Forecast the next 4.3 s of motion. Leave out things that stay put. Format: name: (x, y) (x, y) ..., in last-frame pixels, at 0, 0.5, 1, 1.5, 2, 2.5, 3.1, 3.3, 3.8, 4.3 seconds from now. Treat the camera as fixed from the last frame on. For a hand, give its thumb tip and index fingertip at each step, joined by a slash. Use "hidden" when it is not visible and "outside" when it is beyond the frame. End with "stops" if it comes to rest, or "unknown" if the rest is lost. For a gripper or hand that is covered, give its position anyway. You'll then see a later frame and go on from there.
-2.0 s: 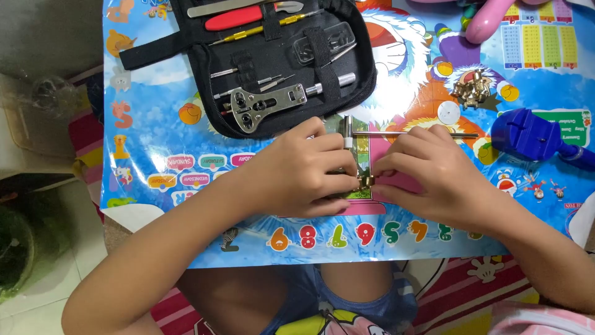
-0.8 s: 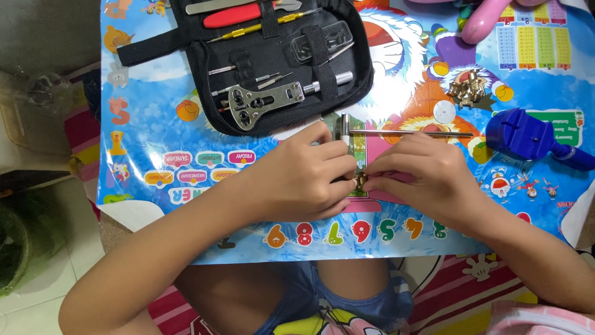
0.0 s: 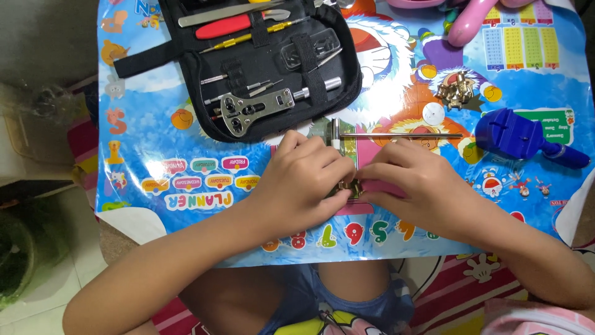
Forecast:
small gold watch link: hidden hidden hidden (446, 90) (407, 130) (366, 170) hidden hidden hidden (361, 186)
left hand: (350, 186)/(340, 180) (352, 193)/(347, 187) (351, 199)/(346, 190) stops
right hand: (363, 191)/(357, 177) (453, 88)/(463, 81) (468, 88)/(463, 81) (451, 92)/(451, 87) (387, 156)/(377, 151) (362, 181)/(382, 168) (379, 187)/(366, 173) (373, 197)/(362, 175) (367, 194)/(351, 162) (371, 194)/(356, 172)

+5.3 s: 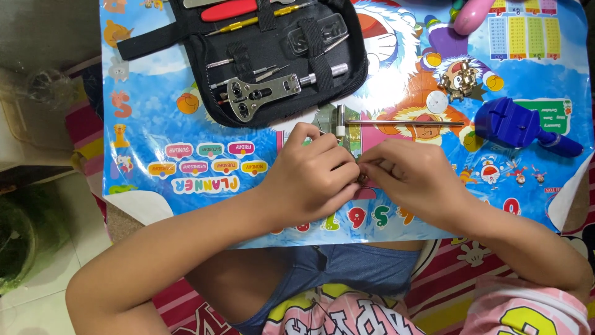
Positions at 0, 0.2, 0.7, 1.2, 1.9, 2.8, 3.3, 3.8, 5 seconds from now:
left hand: (359, 177)/(352, 175) (357, 179)/(353, 175) (361, 173)/(348, 173) (361, 176)/(348, 175) (354, 181)/(343, 181) (360, 183)/(350, 182) (359, 187)/(352, 187) stops
right hand: (372, 163)/(362, 165) (366, 173)/(358, 169) (378, 182)/(368, 170) (371, 178)/(367, 172) (365, 180)/(369, 172) (361, 175)/(366, 175) (423, 123)/(448, 106) (453, 88)/(468, 74) (479, 58)/(475, 61)

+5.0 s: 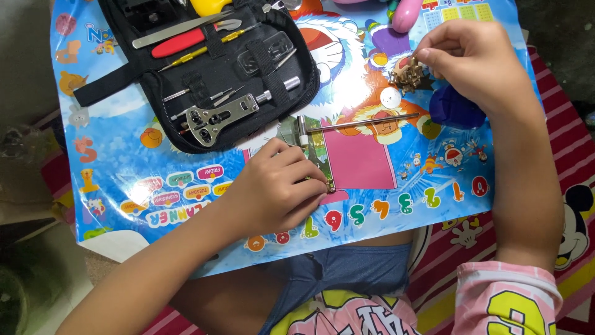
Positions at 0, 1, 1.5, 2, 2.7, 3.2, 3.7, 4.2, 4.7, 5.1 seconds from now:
left hand: (329, 194)/(323, 193) (329, 186)/(320, 190) (327, 187)/(318, 191) (327, 187)/(316, 191) (327, 188)/(318, 191) (327, 183)/(314, 191) (325, 181)/(310, 194) (328, 188)/(313, 193) stops
right hand: (421, 52)/(419, 56) (332, 172)/(342, 172) (329, 171)/(345, 176) (328, 170)/(338, 176) (338, 182)/(337, 178) (333, 189)/(341, 178) (333, 180)/(343, 175) (336, 187)/(342, 175) (444, 69)/(452, 65) (415, 66)/(420, 68)

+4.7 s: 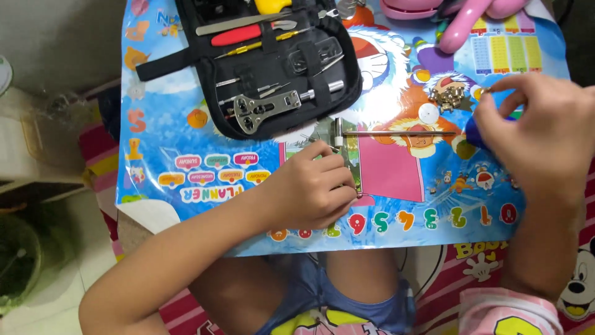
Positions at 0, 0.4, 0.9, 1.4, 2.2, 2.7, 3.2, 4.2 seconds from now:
blue plastic link remover tool: (482, 130) (482, 130) (482, 130) (482, 130) (482, 130) (482, 130) (483, 131) (497, 140)
right hand: (487, 94)/(496, 91) (456, 88)/(460, 91) (435, 95)/(437, 83) (445, 94)/(447, 95) (452, 88)/(459, 87) (441, 83)/(449, 78) (472, 92)/(459, 87) (460, 91)/(463, 93)

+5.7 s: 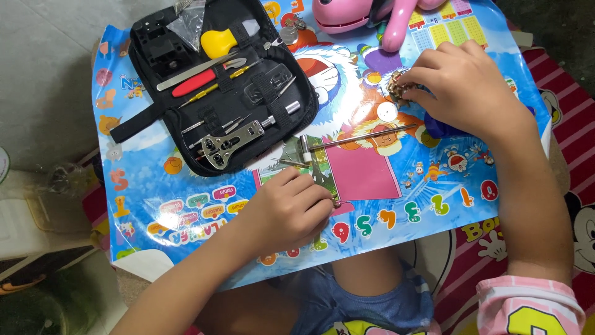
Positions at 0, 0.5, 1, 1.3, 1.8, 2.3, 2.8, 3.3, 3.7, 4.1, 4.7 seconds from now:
small gold watch link: hidden (397, 89) (362, 153) (336, 198) (336, 197) (336, 196) (331, 200) (331, 202) (332, 201) (334, 202) (315, 162)
left hand: (334, 205)/(323, 207) (334, 207)/(323, 208) (334, 205)/(317, 209) (329, 204)/(321, 207) (331, 204)/(315, 210) (328, 202)/(312, 210) (332, 210)/(312, 213) (329, 223)/(322, 210) (329, 223)/(318, 214) (327, 224)/(328, 210) (325, 219)/(325, 215)
right hand: (407, 94)/(404, 80) (402, 93)/(408, 80) (345, 191)/(348, 191) (341, 190)/(342, 189) (339, 194)/(342, 195) (337, 215)/(345, 189) (336, 203)/(340, 192) (338, 206)/(347, 201) (334, 210)/(344, 191) (340, 214)/(345, 200) (317, 164)/(341, 158)

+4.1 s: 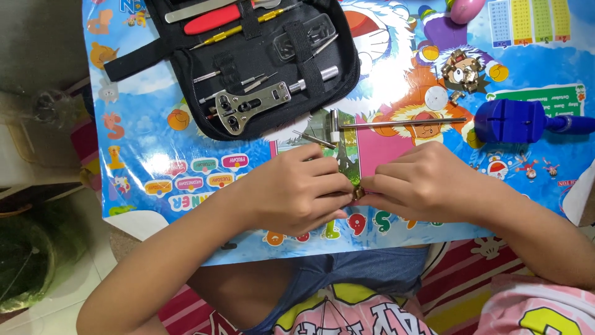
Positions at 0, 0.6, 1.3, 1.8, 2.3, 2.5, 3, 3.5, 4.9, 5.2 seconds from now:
small gold watch link: (360, 191) (346, 141) (350, 137) stops
small gold watch link: (456, 98) (456, 98) (456, 98) (453, 96) (422, 129) (406, 146) (370, 185) (363, 195) stops
left hand: (348, 214)/(349, 198) (347, 209)/(347, 203) (348, 207)/(349, 200) (350, 206)/(350, 198) (350, 208)/(342, 201) (350, 206)/(347, 197) (350, 205)/(349, 196) (346, 209)/(349, 200) (350, 207)/(331, 202) (355, 206)/(335, 203)
right hand: (360, 203)/(368, 188) (344, 143)/(373, 141) (483, 76)/(489, 64) (461, 96)/(456, 81) (384, 170)/(387, 176) (375, 200)/(375, 182) (379, 180)/(374, 170) (364, 195)/(370, 182) (362, 197)/(370, 186) (365, 200)/(372, 182)

